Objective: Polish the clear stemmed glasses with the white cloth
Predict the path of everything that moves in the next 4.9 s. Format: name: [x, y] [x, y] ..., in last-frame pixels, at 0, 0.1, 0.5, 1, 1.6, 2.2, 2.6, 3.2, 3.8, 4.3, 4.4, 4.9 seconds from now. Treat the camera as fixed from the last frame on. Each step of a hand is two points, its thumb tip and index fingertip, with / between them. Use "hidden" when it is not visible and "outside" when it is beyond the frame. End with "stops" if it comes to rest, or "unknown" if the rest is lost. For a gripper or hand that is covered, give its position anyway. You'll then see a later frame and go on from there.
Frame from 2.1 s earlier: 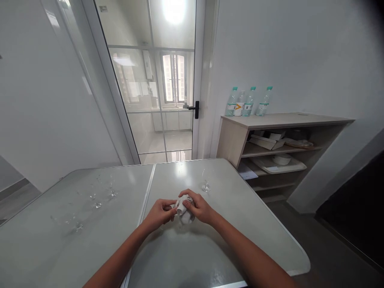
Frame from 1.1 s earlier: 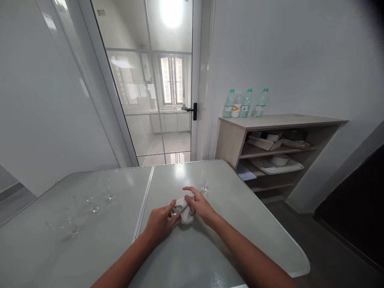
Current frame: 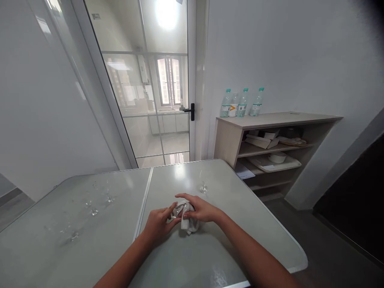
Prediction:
white cloth: [188, 218] [187, 214] [185, 215] [184, 217] [192, 191] [183, 214] [189, 213] [167, 213] [178, 211] [185, 217] [188, 218] [180, 206]
clear stemmed glass: [179, 211] [180, 211] [177, 210] [177, 211] [174, 197] [182, 217] [186, 216] [174, 205] [180, 214] [183, 220] [186, 223] [172, 201]
left hand: [178, 218]/[178, 204] [179, 217]/[178, 203] [178, 217]/[176, 202] [177, 217]/[175, 202] [171, 206]/[169, 194] [177, 219]/[174, 222] [178, 221]/[172, 225] [172, 214]/[168, 221] [175, 218]/[172, 226] [178, 227]/[174, 232] [178, 229]/[173, 233] [171, 202]/[166, 217]
right hand: [185, 218]/[176, 198] [185, 216]/[179, 200] [188, 217]/[175, 202] [185, 219]/[173, 202] [198, 185]/[191, 182] [183, 219]/[179, 215] [184, 200]/[184, 207] [178, 215]/[164, 208] [179, 210]/[174, 208] [180, 212]/[183, 215] [179, 210]/[186, 216] [187, 194]/[185, 197]

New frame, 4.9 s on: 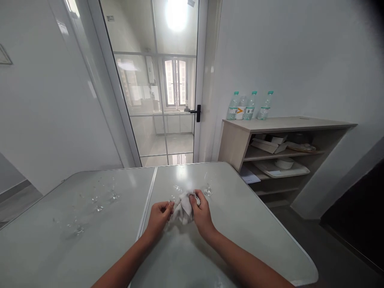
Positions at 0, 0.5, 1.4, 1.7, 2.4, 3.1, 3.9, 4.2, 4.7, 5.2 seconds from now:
white cloth: [184, 207] [179, 210] [196, 223] [193, 210] [183, 206] [188, 219] [185, 202] [181, 206] [187, 206] [180, 208]
clear stemmed glass: [176, 201] [180, 212] [191, 221] [190, 212] [181, 205] [185, 219] [178, 201] [180, 202] [184, 208] [173, 198]
left hand: [174, 202]/[169, 217] [178, 217]/[170, 224] [183, 227]/[182, 232] [183, 221]/[178, 231] [181, 210]/[175, 222] [177, 225]/[179, 232] [179, 205]/[173, 220] [179, 211]/[174, 222] [180, 222]/[184, 228] [173, 200]/[169, 197]
right hand: [191, 195]/[189, 198] [183, 210]/[174, 203] [185, 210]/[187, 220] [190, 199]/[184, 203] [188, 200]/[188, 188] [187, 208]/[188, 214] [187, 200]/[180, 200] [184, 205]/[186, 187] [188, 202]/[185, 202] [183, 201]/[173, 203]

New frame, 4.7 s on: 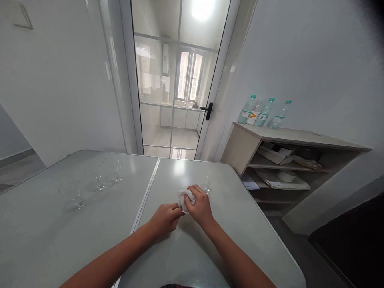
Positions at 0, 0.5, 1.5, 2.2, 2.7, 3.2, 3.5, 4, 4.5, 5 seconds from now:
white cloth: [187, 199] [180, 200] [180, 213] [180, 208] [177, 205] [175, 205] [178, 215] [175, 211] [178, 208] [180, 215]
clear stemmed glass: [183, 201] [174, 190] [176, 198] [172, 202] [172, 200] [170, 199] [170, 198] [168, 205] stops
left hand: [177, 213]/[181, 220] [173, 192]/[169, 188] [180, 199]/[176, 189] [175, 199]/[171, 195] [175, 195]/[171, 194] [174, 194]/[170, 193] [173, 195]/[172, 195] [175, 202]/[172, 195] [174, 201]/[171, 193] [170, 201]/[171, 192]
right hand: [188, 196]/[185, 195] [184, 195]/[174, 195] [180, 208]/[180, 209] [179, 204]/[174, 208] [181, 208]/[179, 208] [178, 209]/[178, 209] [176, 208]/[175, 216] [174, 215]/[173, 211] [179, 209]/[182, 215] [178, 206]/[179, 214]

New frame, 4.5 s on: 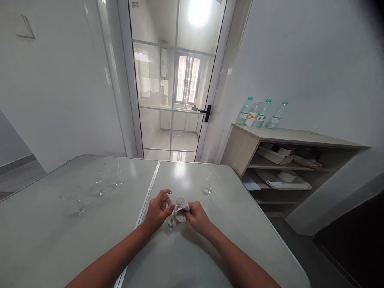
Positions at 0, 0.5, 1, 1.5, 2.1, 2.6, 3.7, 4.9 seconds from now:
white cloth: [179, 211] [181, 218] [185, 203] [188, 202] [191, 200] [191, 199] [193, 202] [184, 211]
clear stemmed glass: [169, 206] [172, 207] [175, 205] [176, 205] [181, 204] [183, 204] [187, 205] [179, 203]
left hand: [175, 205]/[171, 196] [171, 205]/[172, 196] [174, 209]/[169, 195] [175, 211]/[170, 196] [177, 212]/[174, 197] [180, 212]/[178, 198] [181, 216]/[182, 200] [177, 205]/[173, 192]
right hand: [181, 213]/[184, 219] [179, 210]/[180, 217] [187, 194]/[183, 204] unknown

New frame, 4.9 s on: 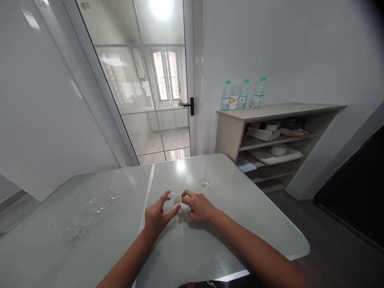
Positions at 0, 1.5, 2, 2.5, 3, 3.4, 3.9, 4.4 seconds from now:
white cloth: [185, 208] [193, 195] [197, 194] [193, 195] [190, 196] [182, 201] [180, 221] [188, 213]
clear stemmed glass: [176, 202] [193, 176] stops
clear stemmed glass: [112, 190] [112, 190] [112, 190] [113, 190] [114, 190] [164, 193] [173, 195] [164, 197]
left hand: [176, 204]/[170, 193] [168, 196]/[165, 190] [139, 188]/[134, 182] [122, 189]/[113, 182] [119, 189]/[118, 186] [161, 196]/[162, 198] [171, 197]/[174, 191] [162, 193]/[165, 187]
right hand: [191, 212]/[183, 208] [200, 200]/[193, 190] [203, 198]/[197, 188] [201, 199]/[197, 197] [195, 201]/[186, 195] [182, 207]/[177, 194] [174, 209]/[176, 216] [182, 203]/[185, 205]

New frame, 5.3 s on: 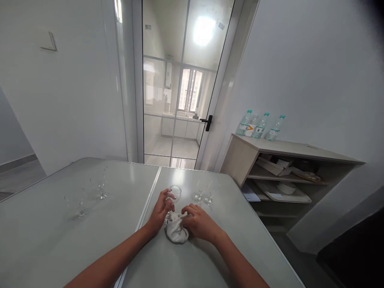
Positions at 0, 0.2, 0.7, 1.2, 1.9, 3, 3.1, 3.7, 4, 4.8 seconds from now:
white cloth: [176, 227] [174, 227] [181, 231] [193, 196] [193, 206] [189, 212] [189, 217] [187, 208] [189, 216] [186, 216]
clear stemmed glass: [172, 199] [171, 199] [171, 198] [170, 198] [179, 202] [182, 216] [180, 223] [182, 212] [181, 225] [178, 224]
left hand: [170, 201]/[171, 192] [169, 200]/[169, 192] [170, 200]/[169, 190] [171, 200]/[170, 191] [179, 210]/[178, 196] [183, 219]/[186, 212] [183, 218]/[186, 225] [183, 218]/[185, 209] [182, 217]/[180, 231] [180, 211]/[176, 230]
right hand: [188, 224]/[183, 229] [189, 222]/[184, 223] [187, 225]/[186, 219] [207, 198]/[201, 194] [203, 199]/[203, 201] [194, 207]/[186, 202] [194, 216]/[183, 213] [194, 203]/[190, 193] [196, 215]/[186, 210] [191, 214]/[183, 211]

